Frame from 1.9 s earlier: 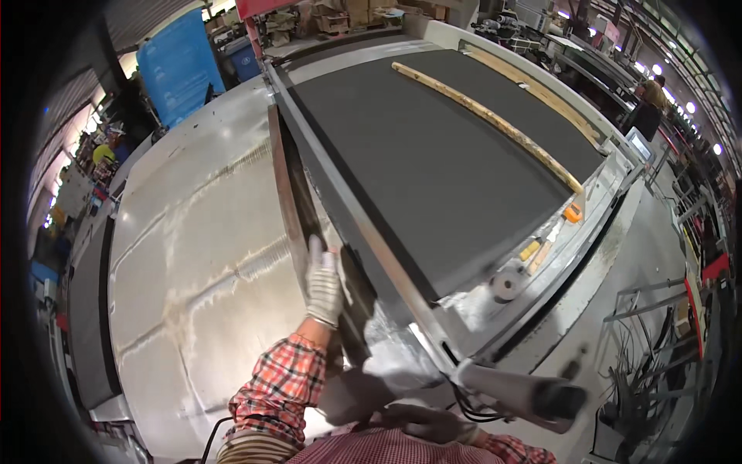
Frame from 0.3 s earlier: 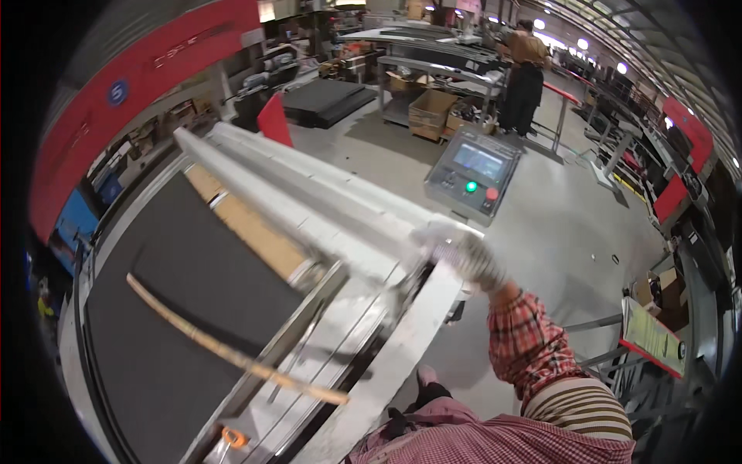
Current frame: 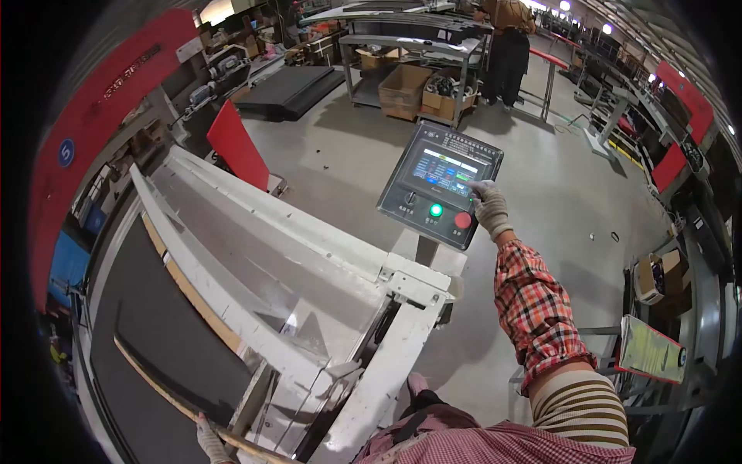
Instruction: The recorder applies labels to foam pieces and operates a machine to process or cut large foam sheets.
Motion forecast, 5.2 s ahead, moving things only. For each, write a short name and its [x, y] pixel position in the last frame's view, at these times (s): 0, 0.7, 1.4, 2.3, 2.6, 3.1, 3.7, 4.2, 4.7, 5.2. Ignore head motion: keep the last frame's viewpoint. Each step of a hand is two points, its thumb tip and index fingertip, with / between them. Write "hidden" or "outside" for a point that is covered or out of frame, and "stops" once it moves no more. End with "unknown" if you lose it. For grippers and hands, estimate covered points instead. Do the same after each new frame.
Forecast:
long wooden strip: [185, 408] [196, 414] [415, 445] [412, 299] [419, 293] hidden hidden hidden hidden hidden
left hand: [202, 416]/[211, 418] [204, 416]/[208, 419] outside/[353, 454] [440, 454]/[439, 453] [424, 451]/[422, 449] outside outside outside outside outside/[168, 462]
right hand: [476, 192]/[469, 184] [394, 405]/[377, 411] [492, 365]/[486, 348] [430, 256]/[428, 248] [428, 304]/[423, 297] [313, 440]/[315, 438] [263, 444]/[262, 437] outside [223, 449]/[230, 444] [112, 404]/[107, 392]

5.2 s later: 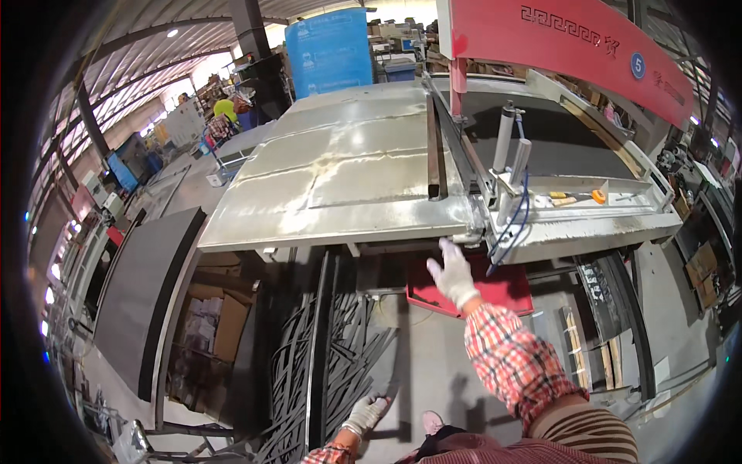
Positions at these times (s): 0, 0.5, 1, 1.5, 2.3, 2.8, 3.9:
rusty square metal bar: [435, 145] [435, 145] [433, 278] [453, 283] [493, 304] [507, 347] hidden
bunch of dark foam offcut strips: hidden [470, 179] [473, 257] [476, 457] [471, 459] outside outside
left hand: [385, 402]/[386, 397] [455, 302]/[431, 276] [406, 391]/[413, 378] [461, 388]/[450, 362] [498, 386]/[489, 362] [477, 436]/[483, 418] unknown
right hand: [431, 265]/[444, 244] [482, 220]/[491, 214] [478, 298]/[498, 300] outside outside outside outside

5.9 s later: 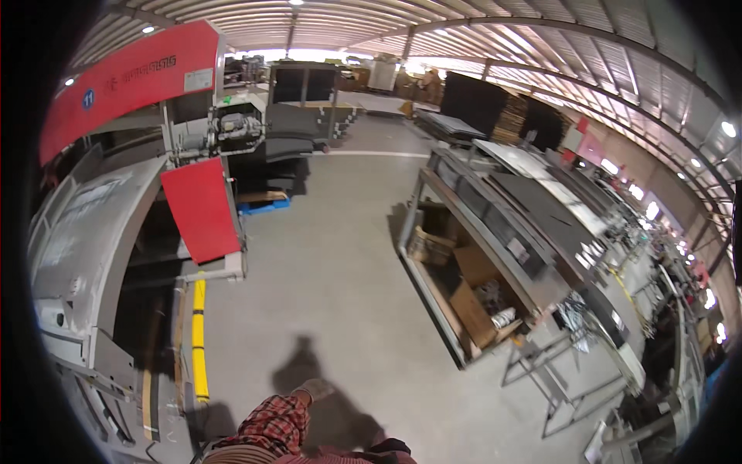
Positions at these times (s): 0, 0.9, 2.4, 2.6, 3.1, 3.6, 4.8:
large dark gray foam sheet: [291, 119] [291, 119] [291, 119] [256, 141] [260, 137] [282, 134] [353, 107]
left hand: [328, 392]/[326, 391] [295, 233]/[294, 238] [272, 164]/[271, 172] [276, 145]/[278, 152] [275, 142]/[277, 149] [292, 154]/[292, 157] [392, 123]/[390, 129]
right hand: outside [404, 270]/[403, 272] [285, 118]/[287, 118] [282, 118]/[282, 122] [285, 111]/[284, 116] [308, 114]/[307, 118] [351, 111]/[348, 115]

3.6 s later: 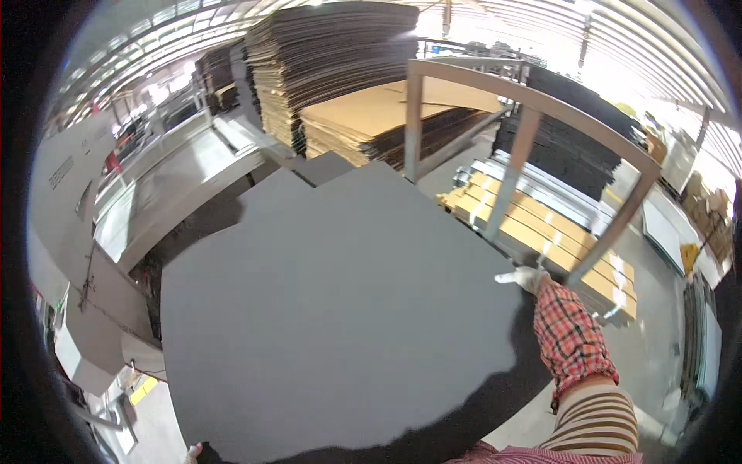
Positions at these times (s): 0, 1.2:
right hand: [503, 277]/[505, 275] [612, 370]/[601, 362]

